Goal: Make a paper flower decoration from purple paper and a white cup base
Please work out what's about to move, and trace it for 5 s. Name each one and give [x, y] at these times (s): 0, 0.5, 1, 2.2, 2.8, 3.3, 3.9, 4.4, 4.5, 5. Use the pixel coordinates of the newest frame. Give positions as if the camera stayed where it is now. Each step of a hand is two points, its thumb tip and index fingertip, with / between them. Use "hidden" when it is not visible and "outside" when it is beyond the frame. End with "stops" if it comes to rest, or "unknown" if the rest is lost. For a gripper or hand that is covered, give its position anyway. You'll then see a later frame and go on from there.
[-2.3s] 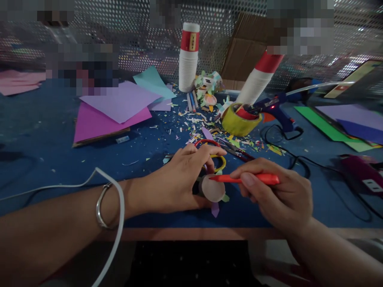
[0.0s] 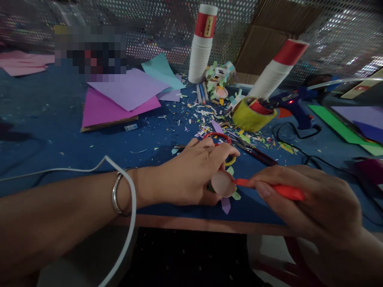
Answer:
orange-red marker pen: [269, 188] [250, 178] [258, 170] [258, 176] [266, 184] [258, 181] [259, 180] [264, 183] [263, 181] [266, 185]
right hand: [257, 183]/[254, 194] [245, 166]/[245, 189] [254, 156]/[245, 170] [250, 170]/[243, 179] [256, 177]/[252, 190] [251, 176]/[243, 184] [252, 175]/[244, 183] [256, 176]/[250, 188] [254, 174]/[248, 185] [256, 177]/[250, 190]

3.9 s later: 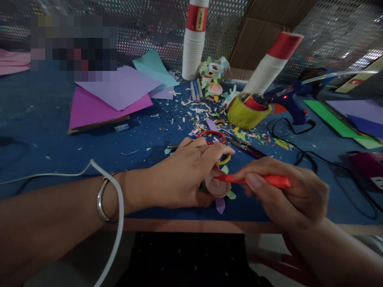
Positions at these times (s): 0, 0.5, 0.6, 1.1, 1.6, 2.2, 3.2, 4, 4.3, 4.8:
orange-red marker pen: [253, 180] [257, 183] [256, 181] [259, 186] [253, 183] [254, 186] [260, 182] [263, 185] [254, 186] [252, 185]
right hand: [246, 175]/[236, 184] [249, 176]/[243, 188] [247, 174]/[241, 185] [249, 177]/[243, 191] [244, 176]/[237, 188] [247, 180]/[240, 191] [252, 173]/[242, 185] [254, 177]/[247, 186] [247, 180]/[236, 190] [245, 181]/[235, 188]

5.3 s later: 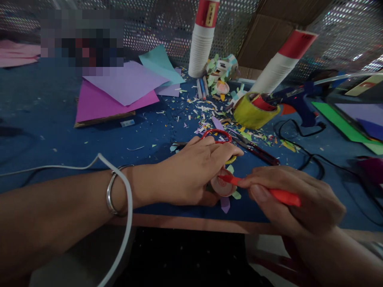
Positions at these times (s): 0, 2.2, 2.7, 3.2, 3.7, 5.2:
orange-red marker pen: [260, 188] [266, 188] [269, 184] [280, 183] hidden [276, 140]
cup craft with paper petals and round pink top: [223, 183] [223, 183] [223, 183] [223, 183] [220, 156] [210, 132]
left hand: [220, 197]/[241, 159] [220, 195]/[242, 158] [219, 193]/[243, 158] [217, 193]/[244, 158] [217, 170]/[244, 121] [219, 125]/[208, 113]
right hand: [253, 183]/[242, 188] [262, 179]/[253, 196] [262, 173]/[257, 187] [270, 173]/[263, 188] unknown

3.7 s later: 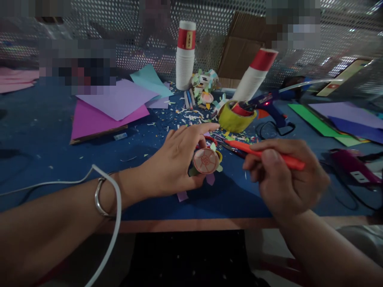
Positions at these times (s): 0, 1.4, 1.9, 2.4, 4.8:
orange-red marker pen: hidden [246, 143] [237, 148] [231, 150] [236, 151]
cup craft with paper petals and round pink top: [205, 161] [200, 137] [201, 89] [207, 93] [214, 100]
left hand: [203, 174]/[219, 129] [202, 133]/[193, 123] [201, 84]/[195, 83] [203, 99]/[198, 90] unknown

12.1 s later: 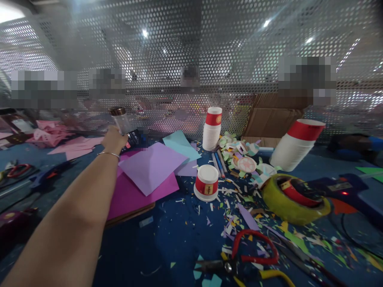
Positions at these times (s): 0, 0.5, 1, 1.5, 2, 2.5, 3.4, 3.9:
red and white paper cup: [206, 184] [206, 184] [206, 184] [206, 184] [206, 184] [206, 184] [215, 188] [207, 171]
scissors with red and yellow handles: [247, 263] [247, 263] [247, 263] [247, 263] [259, 276] outside outside outside

